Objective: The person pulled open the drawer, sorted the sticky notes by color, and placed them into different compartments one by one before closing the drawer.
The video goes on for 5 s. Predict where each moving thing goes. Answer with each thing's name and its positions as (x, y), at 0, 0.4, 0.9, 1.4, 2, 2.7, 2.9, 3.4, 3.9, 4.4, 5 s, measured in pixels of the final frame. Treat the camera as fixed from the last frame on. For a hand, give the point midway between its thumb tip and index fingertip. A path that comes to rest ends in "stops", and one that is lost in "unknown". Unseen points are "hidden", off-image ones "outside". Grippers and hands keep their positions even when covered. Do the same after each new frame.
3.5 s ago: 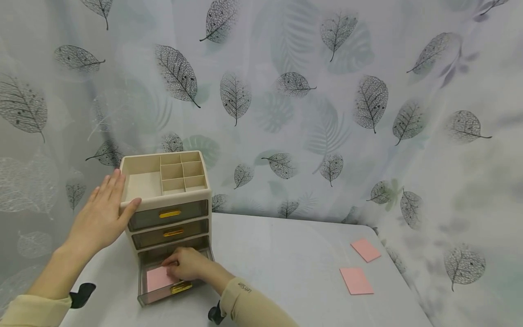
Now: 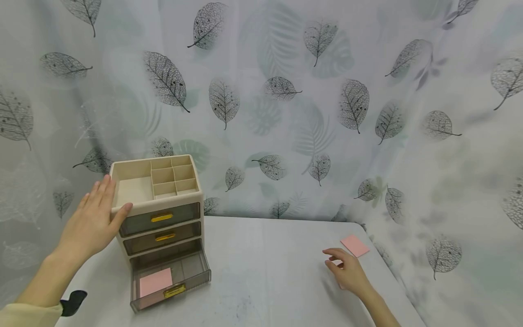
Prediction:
pink sticky note pad: (345, 275) (345, 275) (343, 276) (343, 276) (343, 276) (348, 277) (348, 278) (345, 275) (331, 265) (312, 259) (285, 253)
right hand: (326, 257) (345, 265) (347, 273) (347, 274) (347, 273) (351, 271) (353, 270) (352, 265) (338, 255) (319, 251) (293, 246)

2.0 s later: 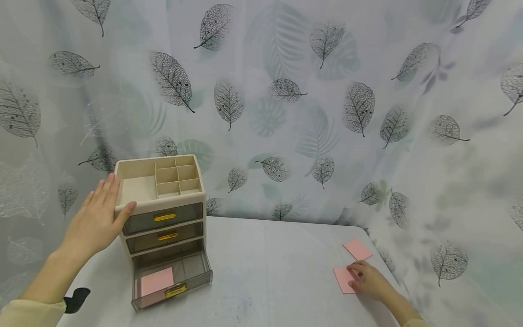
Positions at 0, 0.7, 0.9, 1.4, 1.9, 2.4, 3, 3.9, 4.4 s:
pink sticky note pad: (346, 280) (351, 282) (351, 283) (348, 279) (334, 269) (314, 262) (287, 256) (242, 248) (219, 247)
right hand: (349, 277) (353, 275) (356, 274) (355, 269) (340, 259) (322, 254) (295, 248) (249, 240) (226, 238)

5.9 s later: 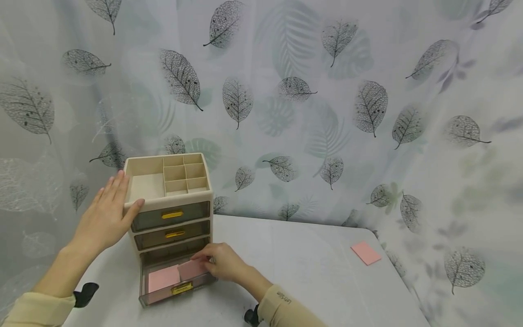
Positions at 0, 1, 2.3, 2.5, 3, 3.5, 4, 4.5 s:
right hand: (200, 262) (199, 259) (201, 257) (209, 251) (239, 244) (281, 238) (319, 244) (352, 245)

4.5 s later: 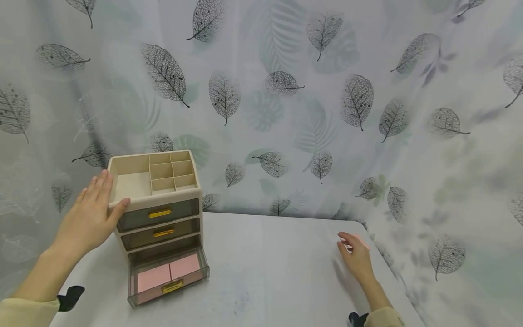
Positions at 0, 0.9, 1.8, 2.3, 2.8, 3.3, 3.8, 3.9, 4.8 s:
pink sticky note pad: (348, 245) (353, 243) (351, 242) (354, 247) (352, 247) (342, 243) (321, 236) (316, 236) (262, 243)
right hand: (341, 238) (361, 237) (358, 243) (364, 243) (364, 241) (352, 236) (331, 229) (327, 229) (270, 234)

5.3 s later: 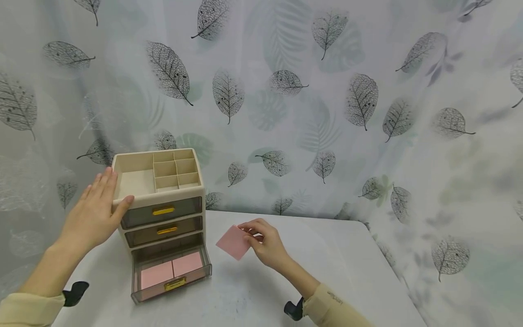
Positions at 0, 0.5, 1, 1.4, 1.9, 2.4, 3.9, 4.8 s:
pink sticky note pad: (235, 243) (205, 244) (181, 251) (166, 258) (155, 272) (155, 275) stops
right hand: (243, 233) (214, 233) (187, 238) (170, 245) (157, 257) (157, 263) (157, 265) (166, 272)

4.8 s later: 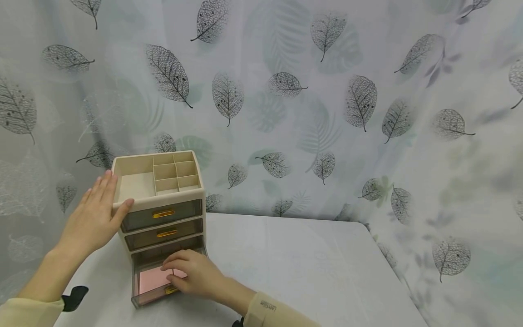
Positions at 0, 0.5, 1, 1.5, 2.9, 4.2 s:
pink sticky note pad: (180, 272) (180, 272) (180, 272) (180, 272) (186, 253) hidden
pink sticky note pad: (155, 281) (155, 281) (155, 281) (155, 281) (154, 267) (151, 259)
translucent drawer with gold handle: (170, 279) (170, 279) (171, 277) (171, 277) (169, 268) (167, 257)
right hand: (166, 275) (170, 291) (172, 293) (171, 290) (168, 275) (169, 257)

